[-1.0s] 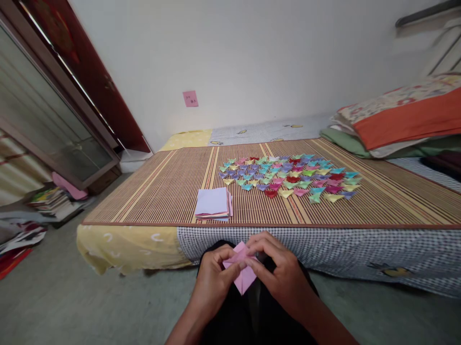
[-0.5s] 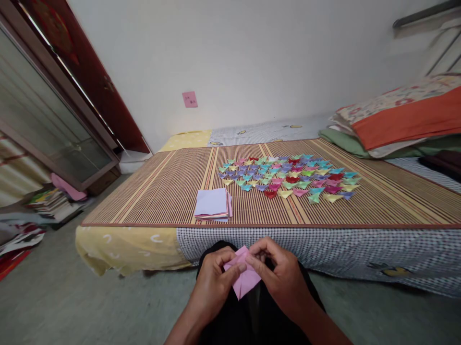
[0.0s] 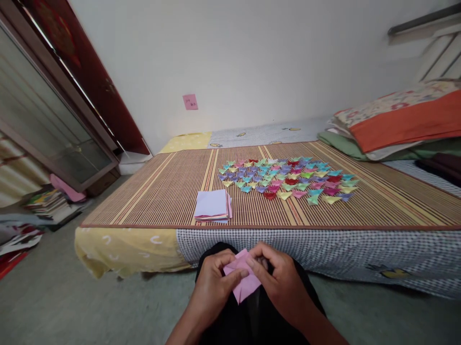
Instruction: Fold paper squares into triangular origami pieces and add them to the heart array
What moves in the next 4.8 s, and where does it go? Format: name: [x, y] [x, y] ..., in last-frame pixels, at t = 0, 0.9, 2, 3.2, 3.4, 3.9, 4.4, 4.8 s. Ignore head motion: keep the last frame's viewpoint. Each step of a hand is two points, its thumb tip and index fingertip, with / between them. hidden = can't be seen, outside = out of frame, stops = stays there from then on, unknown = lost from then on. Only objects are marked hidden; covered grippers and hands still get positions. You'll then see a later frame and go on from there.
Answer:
pink folded origami paper: [243, 275] [235, 267] [237, 262] [237, 262] [238, 265] stops
left hand: [253, 267]/[240, 281] [239, 257]/[237, 270] [237, 254]/[236, 264] [239, 255]/[238, 265] [242, 257]/[240, 267] [241, 258]/[237, 265] [241, 256]/[233, 267] [241, 255]/[233, 267]
right hand: [248, 256]/[252, 271] [245, 256]/[249, 268] [245, 254]/[252, 265] [243, 253]/[246, 260] [245, 251]/[250, 264] [245, 252]/[253, 266] stops

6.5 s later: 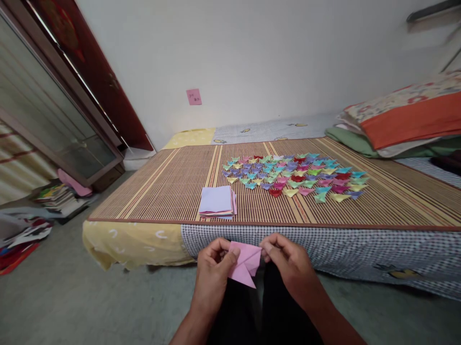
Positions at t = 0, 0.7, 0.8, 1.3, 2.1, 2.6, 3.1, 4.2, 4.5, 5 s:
pink folded origami paper: [245, 263] [252, 258] [253, 257] [252, 270] [244, 247] [246, 248] [244, 246] [252, 259] [247, 255] [242, 245]
left hand: [240, 247]/[235, 257] [242, 251]/[242, 265] [236, 250]/[238, 266] [251, 254]/[239, 262] [253, 259]/[249, 252] [246, 250]/[241, 252] [250, 249]/[244, 249] [256, 262]/[256, 271] [253, 261]/[253, 267] [240, 250]/[246, 251]
right hand: [263, 241]/[262, 253] [251, 246]/[257, 258] [255, 243]/[261, 256] [245, 257]/[252, 255] [248, 249]/[249, 253] [246, 250]/[257, 262] [250, 245]/[251, 258] [252, 255]/[253, 262] [251, 254]/[254, 262] [251, 251]/[250, 254]

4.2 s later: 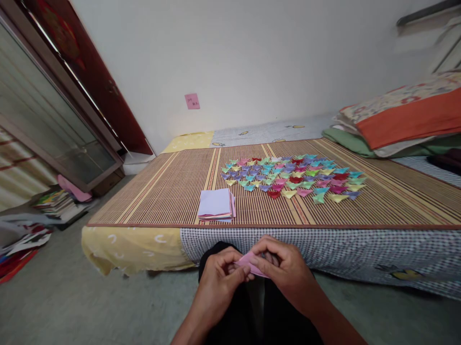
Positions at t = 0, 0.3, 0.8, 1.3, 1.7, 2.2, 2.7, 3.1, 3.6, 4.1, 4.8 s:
pink folded origami paper: [251, 263] [245, 258] [240, 249] [238, 248] [237, 248] [238, 248] [238, 250] [238, 253] [243, 260] stops
left hand: [254, 265]/[254, 275] [252, 264]/[251, 270] [238, 253]/[243, 254] [235, 258]/[242, 259] [237, 257]/[240, 263] [239, 253]/[234, 261] [240, 253]/[236, 265] [239, 253]/[233, 266] [245, 258]/[239, 272] [245, 261]/[238, 274] [245, 259]/[235, 254]
right hand: [250, 258]/[251, 265] [249, 257]/[253, 265] [249, 254]/[248, 257] [249, 252]/[251, 262] [250, 251]/[253, 262] [251, 249]/[255, 262] [250, 252]/[256, 266] [251, 254]/[258, 270] [247, 252]/[256, 268] [247, 250]/[251, 249] [243, 251]/[243, 259]

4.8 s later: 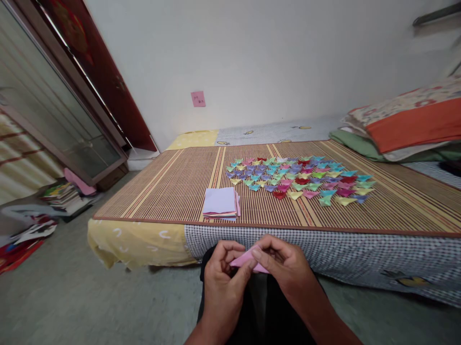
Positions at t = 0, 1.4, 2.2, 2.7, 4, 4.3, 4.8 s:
pink folded origami paper: [249, 260] [245, 252] [240, 250] [243, 253] [243, 252] [244, 255] [245, 257]
left hand: [254, 258]/[242, 252] [249, 254]/[248, 257] [248, 250]/[246, 247] [250, 253]/[248, 257] [246, 253]/[248, 258] [245, 256]/[248, 258] [251, 258]/[253, 267]
right hand: [252, 249]/[251, 257] [252, 252]/[254, 264] [261, 245]/[263, 243] [257, 248]/[261, 252] [254, 250]/[258, 250] [254, 249]/[258, 248] [252, 253]/[260, 254]

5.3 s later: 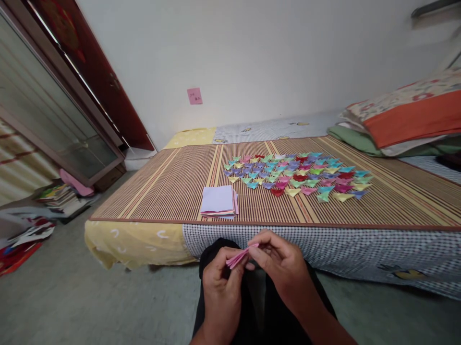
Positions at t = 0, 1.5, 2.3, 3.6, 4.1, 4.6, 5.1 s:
pink folded origami paper: [241, 256] [242, 252] [243, 249] [244, 248] [249, 244] [250, 256] [242, 254]
left hand: [244, 255]/[248, 262] [239, 252]/[247, 250] [245, 247]/[246, 256] [248, 251]/[241, 257] [241, 245]/[243, 251] [246, 250]/[243, 259] [236, 243]/[234, 254]
right hand: [250, 247]/[249, 250] [251, 242]/[247, 254] [251, 248]/[253, 260] [249, 250]/[255, 264] [250, 248]/[255, 262] [250, 261]/[264, 272] [246, 254]/[250, 258]

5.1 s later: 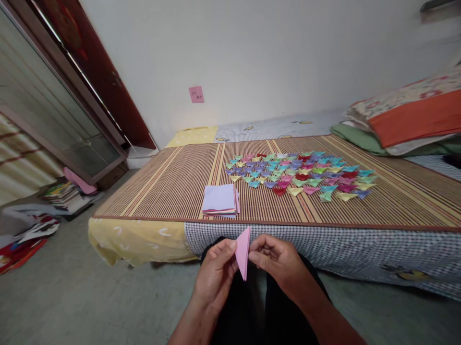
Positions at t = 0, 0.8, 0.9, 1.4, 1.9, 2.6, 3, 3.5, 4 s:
pink folded origami paper: [243, 252] [249, 245] [246, 247] [250, 250] [254, 253] [252, 262] [256, 265] [254, 268] [258, 266]
left hand: [238, 242]/[236, 253] [248, 251]/[248, 250] [250, 250]/[247, 245] [248, 249]/[254, 236] [251, 258]/[256, 237] [247, 263]/[267, 252] [252, 264]/[274, 280] [252, 268]/[269, 292] [263, 263]/[270, 273]
right hand: [248, 253]/[252, 256] [257, 249]/[254, 259] [255, 250]/[249, 257] [253, 250]/[251, 258] [258, 251]/[250, 248] [256, 259]/[254, 257] [258, 252]/[257, 259] stops

